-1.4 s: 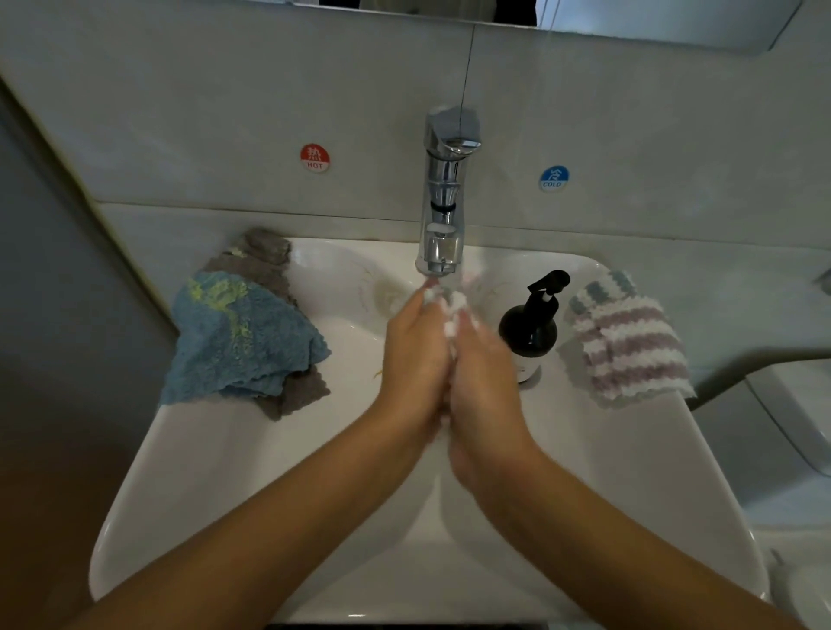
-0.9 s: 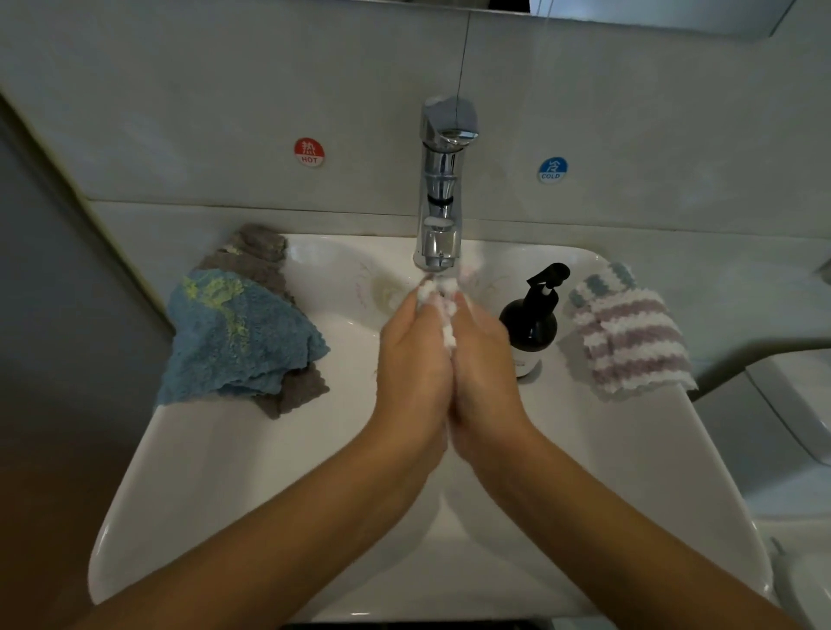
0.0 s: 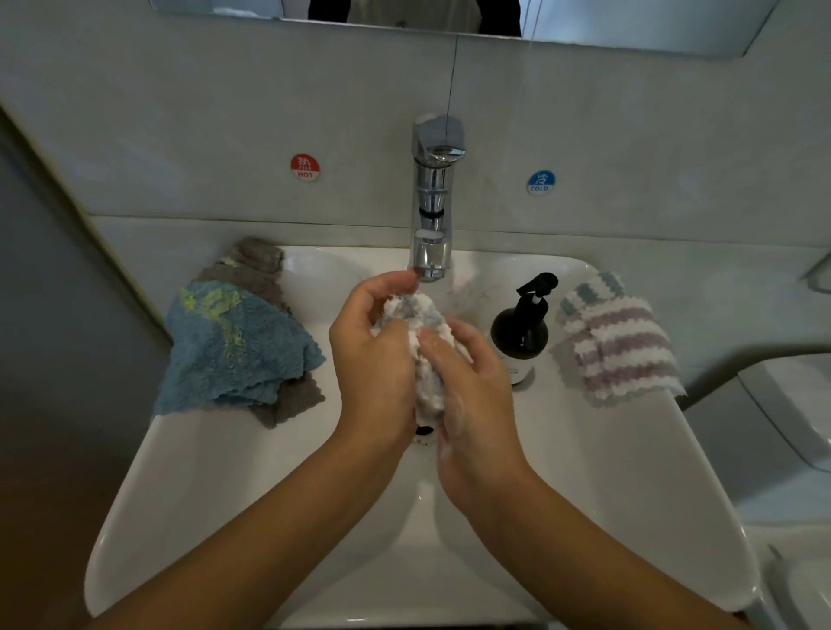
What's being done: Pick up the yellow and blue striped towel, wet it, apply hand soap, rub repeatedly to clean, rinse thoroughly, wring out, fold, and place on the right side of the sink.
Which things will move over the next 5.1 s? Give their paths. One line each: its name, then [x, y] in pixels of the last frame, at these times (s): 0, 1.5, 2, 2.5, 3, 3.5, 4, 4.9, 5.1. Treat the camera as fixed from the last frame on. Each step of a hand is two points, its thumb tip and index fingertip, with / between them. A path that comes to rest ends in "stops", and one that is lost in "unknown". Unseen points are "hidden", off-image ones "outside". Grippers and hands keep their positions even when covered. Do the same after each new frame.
small striped towel: [423, 344] [434, 351] [450, 320] [430, 335] [427, 340] [423, 349] [430, 348] [409, 336] [389, 321]
left hand: [409, 334]/[422, 279] [437, 366]/[429, 305] unknown
right hand: [415, 336]/[423, 316] [438, 339]/[434, 284] [445, 325]/[425, 320] unknown

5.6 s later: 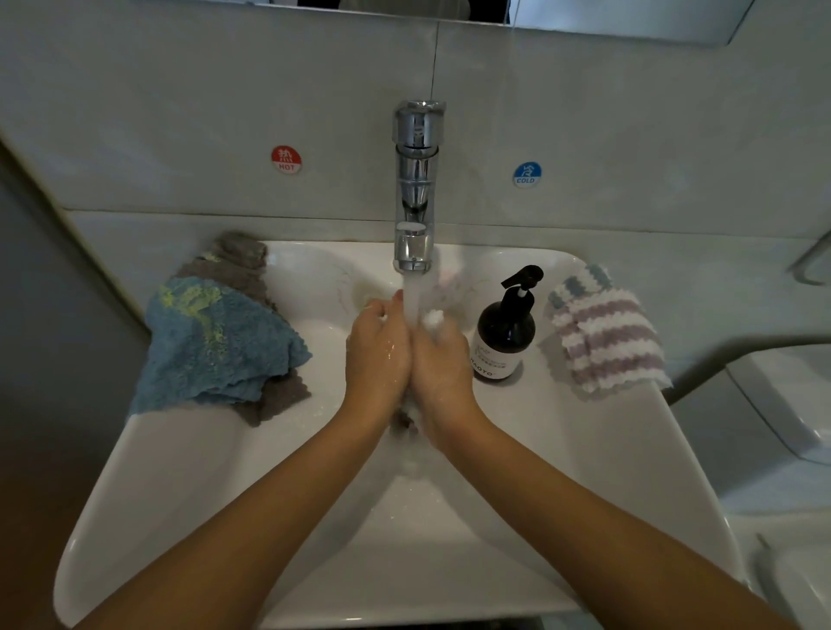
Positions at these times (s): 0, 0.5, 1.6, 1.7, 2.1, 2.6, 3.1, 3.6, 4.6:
small striped towel: [426, 322] [418, 319] [436, 320] [435, 318] [421, 346] [421, 346] [424, 342] [417, 341] [400, 329]
left hand: [395, 299]/[411, 321] [398, 292]/[401, 306] [395, 301]/[416, 328] [390, 299]/[415, 327] [409, 314]/[410, 319] [414, 336]/[415, 317] [407, 311]/[408, 313] [403, 305]/[406, 315] [409, 329]/[412, 304]
right hand: [399, 314]/[388, 326] [410, 304]/[404, 295] unknown

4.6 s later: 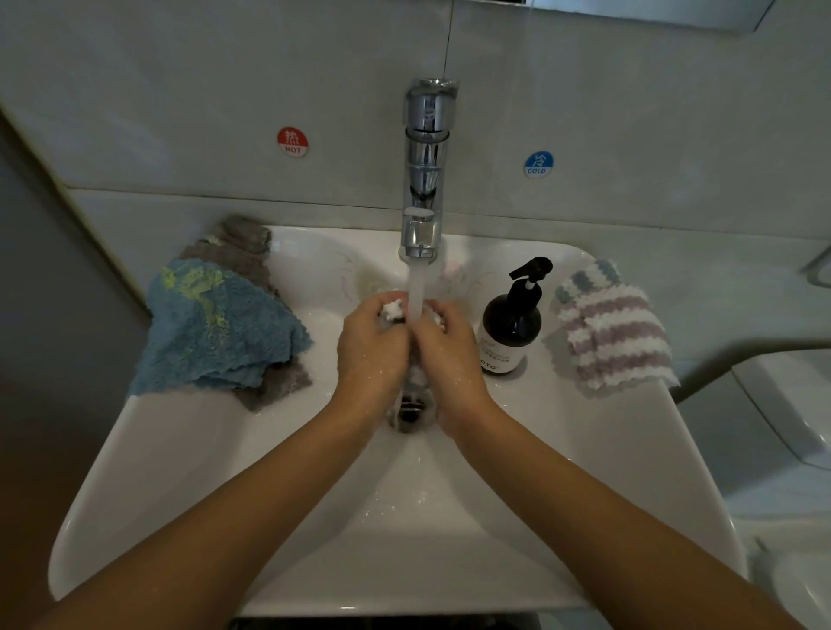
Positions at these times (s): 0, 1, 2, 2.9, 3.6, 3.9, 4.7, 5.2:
small striped towel: [405, 318] [413, 338] [399, 328] [410, 340] [420, 315] [435, 304] [419, 341] [430, 296]
left hand: [413, 318]/[418, 293] [383, 277]/[406, 306] [382, 267]/[392, 286] [394, 270]/[411, 310] [411, 294]/[411, 276] [429, 300]/[424, 281] [406, 279]/[423, 315] [440, 297]/[421, 267]
right hand: [405, 298]/[406, 298] [421, 290]/[411, 297] [395, 280]/[395, 285] [421, 288]/[402, 295] [410, 297]/[408, 284] [449, 280]/[440, 267] [421, 286]/[394, 310] [449, 286]/[443, 264]

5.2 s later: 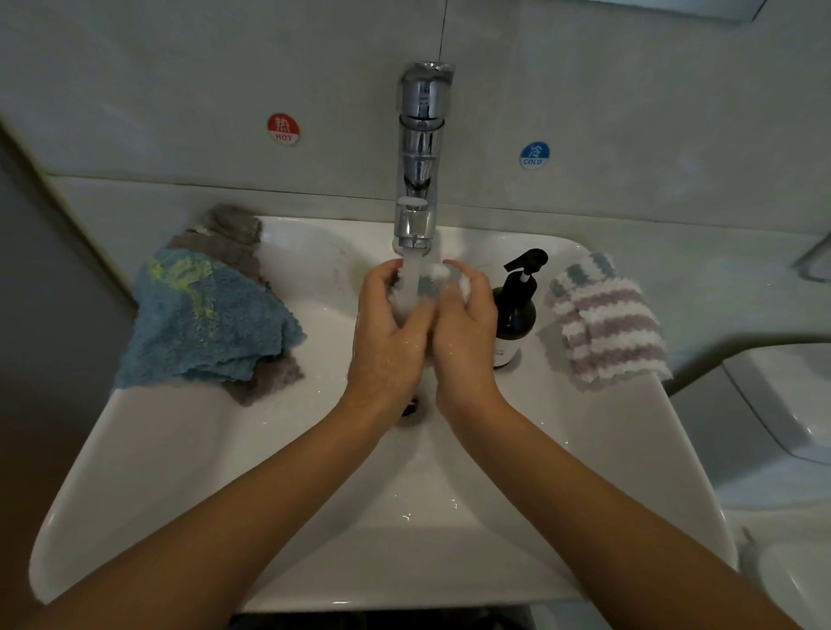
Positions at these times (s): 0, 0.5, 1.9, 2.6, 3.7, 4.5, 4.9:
small striped towel: [423, 288] [406, 335] [404, 321] [413, 312] [391, 324] [414, 315] [404, 324]
left hand: [434, 289]/[414, 259] [393, 268]/[410, 301] [390, 265]/[383, 255] [388, 270]/[385, 261] [368, 255]/[377, 273] [398, 269]/[405, 291] [383, 259]/[409, 304]
right hand: [443, 278]/[437, 256] [397, 271]/[380, 290] [417, 268]/[395, 275] [421, 313]/[422, 265] [392, 281]/[388, 298] [421, 266]/[407, 269] [393, 280]/[373, 304]

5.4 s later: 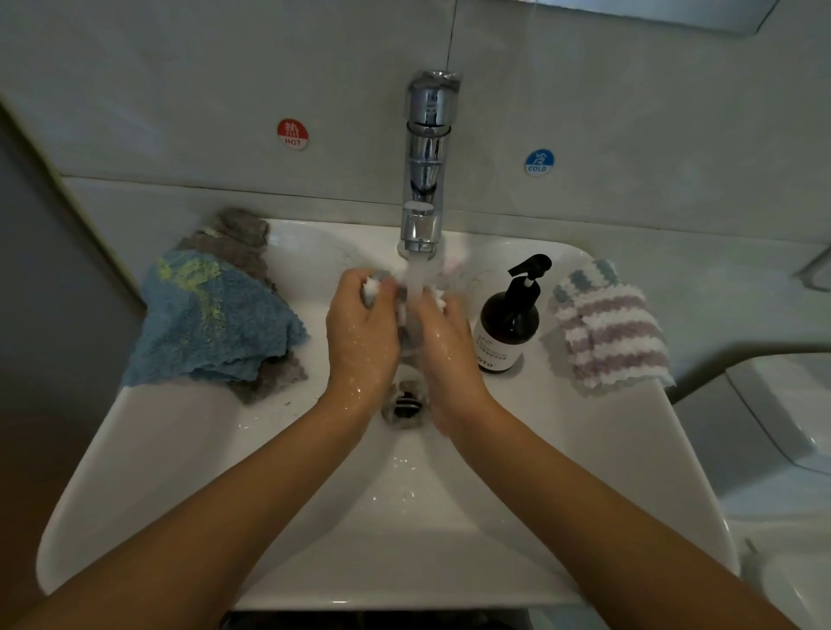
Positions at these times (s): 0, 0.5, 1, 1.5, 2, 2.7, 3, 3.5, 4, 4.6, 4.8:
small striped towel: [406, 314] [417, 314] [422, 318] [418, 323] [419, 318] [413, 302] [418, 314] [411, 294] [418, 319] [401, 299] [406, 303]
left hand: [387, 273]/[394, 279] [413, 282]/[380, 268] [414, 274]/[412, 290] [403, 279]/[405, 287] [404, 280]/[415, 314] [418, 295]/[412, 262] [408, 274]/[414, 293] [417, 281]/[415, 269] [414, 269]/[426, 317] [410, 292]/[410, 271] [421, 311]/[421, 269]
right hand: [407, 280]/[397, 289] [432, 314]/[422, 291] [419, 324]/[425, 271] [423, 272]/[401, 293] [425, 279]/[413, 301] [419, 267]/[418, 285] [433, 274]/[427, 275] [408, 267]/[396, 275] [421, 271]/[400, 304] [408, 258]/[388, 282] [412, 276]/[391, 294]

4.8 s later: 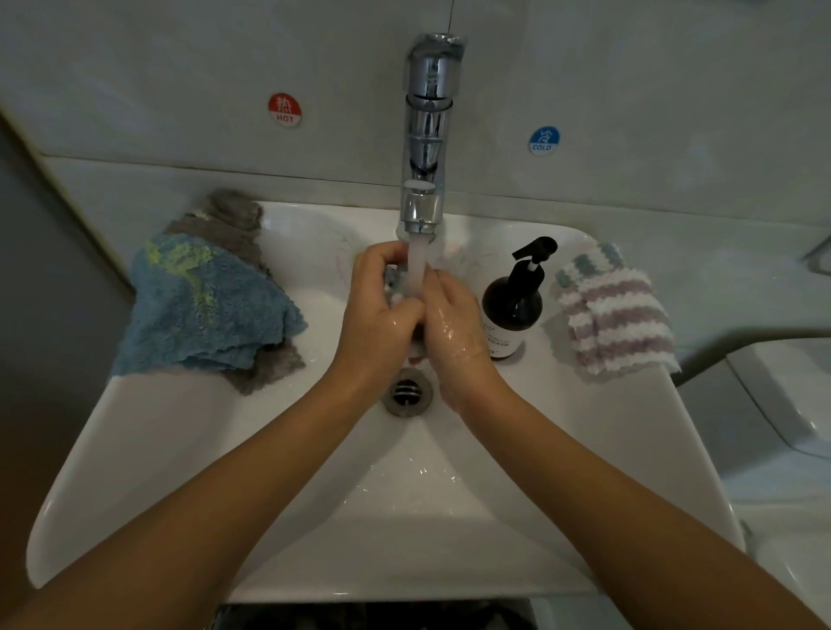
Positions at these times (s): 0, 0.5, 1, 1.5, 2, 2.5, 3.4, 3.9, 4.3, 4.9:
small striped towel: [406, 288] [414, 293] [414, 291] [409, 283] [395, 305] [418, 281] [409, 285] [414, 282] [413, 293] [413, 310]
left hand: [422, 296]/[422, 253] [396, 251]/[409, 264] [388, 253]/[396, 290] [413, 262]/[415, 279] [406, 285]/[418, 322] [411, 265]/[404, 250] [397, 259]/[397, 270] [415, 258]/[410, 261] [411, 267]/[428, 305] [390, 253]/[401, 291]
right hand: [413, 260]/[391, 279] [427, 266]/[427, 230] [438, 260]/[439, 250] [417, 257]/[419, 260] [423, 301]/[405, 306] [417, 263]/[425, 262] [415, 262]/[429, 239] [434, 252]/[426, 244] [419, 264]/[400, 291] [422, 258]/[414, 257]

